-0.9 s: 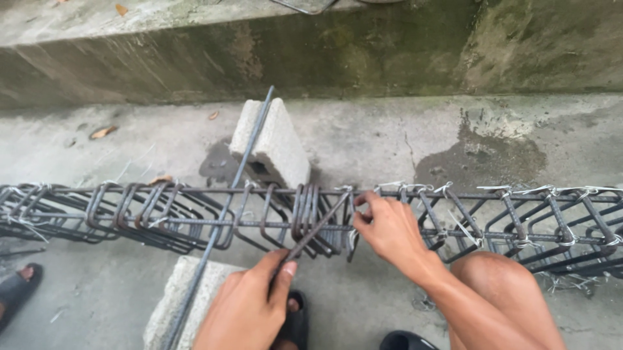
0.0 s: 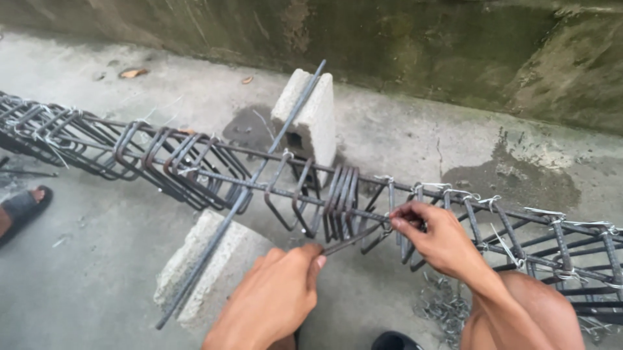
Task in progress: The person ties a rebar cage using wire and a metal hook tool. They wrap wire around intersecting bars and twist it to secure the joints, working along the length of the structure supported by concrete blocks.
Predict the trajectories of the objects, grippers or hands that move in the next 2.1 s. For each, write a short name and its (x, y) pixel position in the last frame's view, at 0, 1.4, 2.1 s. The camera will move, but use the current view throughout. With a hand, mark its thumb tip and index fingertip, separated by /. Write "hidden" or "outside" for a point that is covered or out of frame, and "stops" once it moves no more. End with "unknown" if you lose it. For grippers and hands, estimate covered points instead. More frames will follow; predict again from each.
piece of silver tie wire: (388, 223) (397, 226) (399, 202)
left hand: (313, 266)/(313, 271) (312, 268)/(317, 268) (314, 260)/(302, 276)
right hand: (397, 223)/(394, 219) (406, 207)/(407, 199) (408, 195)/(400, 183)

